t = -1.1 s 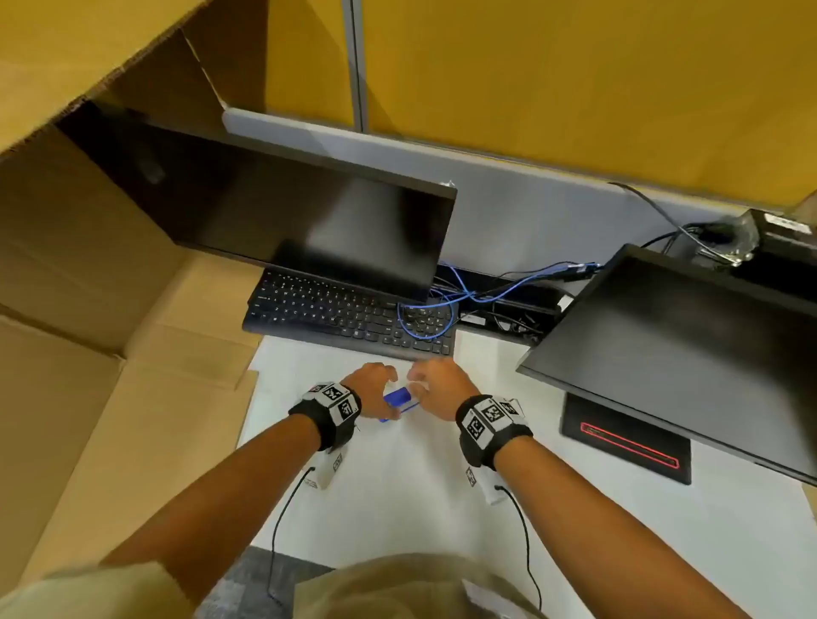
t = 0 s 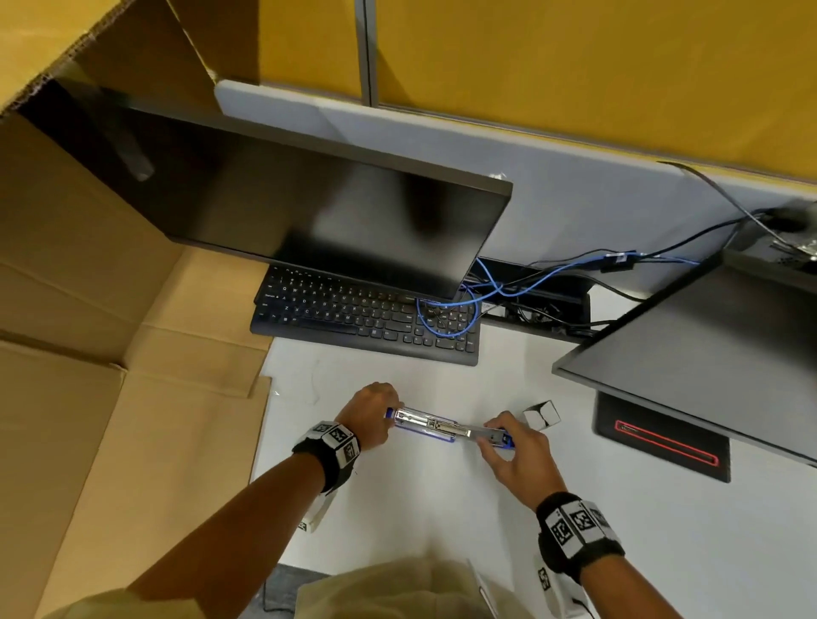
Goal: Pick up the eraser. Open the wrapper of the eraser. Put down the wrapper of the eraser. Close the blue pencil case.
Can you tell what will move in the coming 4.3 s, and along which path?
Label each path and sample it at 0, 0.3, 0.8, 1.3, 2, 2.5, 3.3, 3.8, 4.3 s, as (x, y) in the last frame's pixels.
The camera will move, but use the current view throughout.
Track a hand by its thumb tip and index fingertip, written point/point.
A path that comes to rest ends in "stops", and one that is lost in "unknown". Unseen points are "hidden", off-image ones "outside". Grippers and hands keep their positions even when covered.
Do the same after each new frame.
blue stapler (pencil case): (447, 428) (448, 443) (482, 462) (519, 478) (519, 478) (519, 478) (519, 478) (519, 478) (510, 474)
small white and teal box: (541, 415) (541, 415) (544, 421) (540, 422) (528, 419) (521, 417) stops
silver strip of staples: hidden hidden hidden hidden hidden hidden (489, 429) (471, 464) hidden
left hand: (394, 419)/(402, 409) (391, 427)/(399, 417) (414, 443)/(422, 440) (523, 455)/(527, 415) (517, 436)/(513, 422) (522, 433)/(510, 419) (479, 431)/(480, 421) (467, 465)/(462, 464) (470, 473)/(479, 461)
right hand: (478, 443)/(487, 438) (490, 465)/(498, 460) (549, 433)/(558, 411) (552, 417)/(555, 392) (533, 421)/(533, 421) (531, 415)/(528, 408) (490, 439)/(479, 429) (480, 468)/(479, 468) (489, 476)/(489, 467)

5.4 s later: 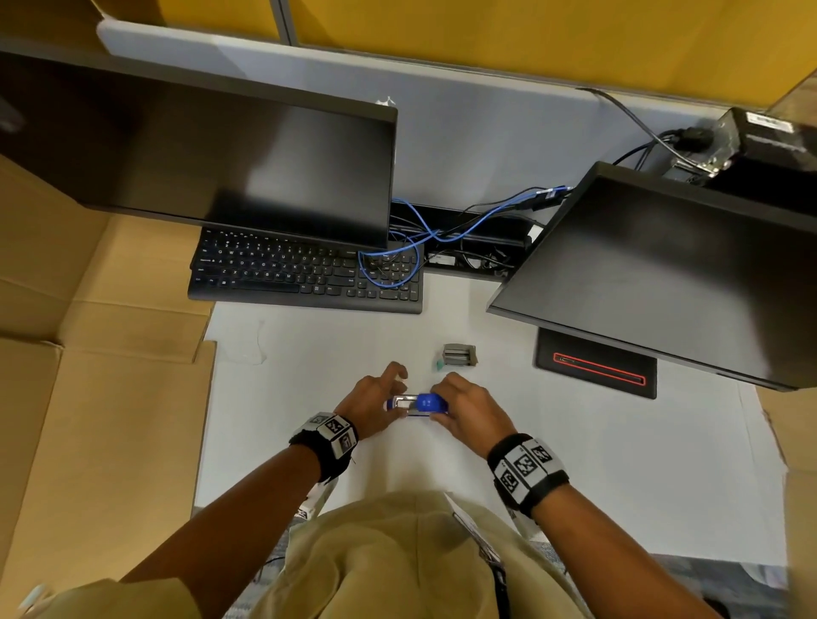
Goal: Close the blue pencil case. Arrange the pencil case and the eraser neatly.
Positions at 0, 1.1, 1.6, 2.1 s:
blue stapler (pencil case): (417, 403) (400, 384) (374, 354) (385, 354)
left hand: (406, 412)/(404, 381) (390, 396)/(384, 383) (354, 352)/(357, 347) (365, 352)/(368, 341)
right hand: (433, 416)/(432, 398) (465, 369)/(466, 357) (480, 368)/(470, 349) (477, 365)/(469, 346)

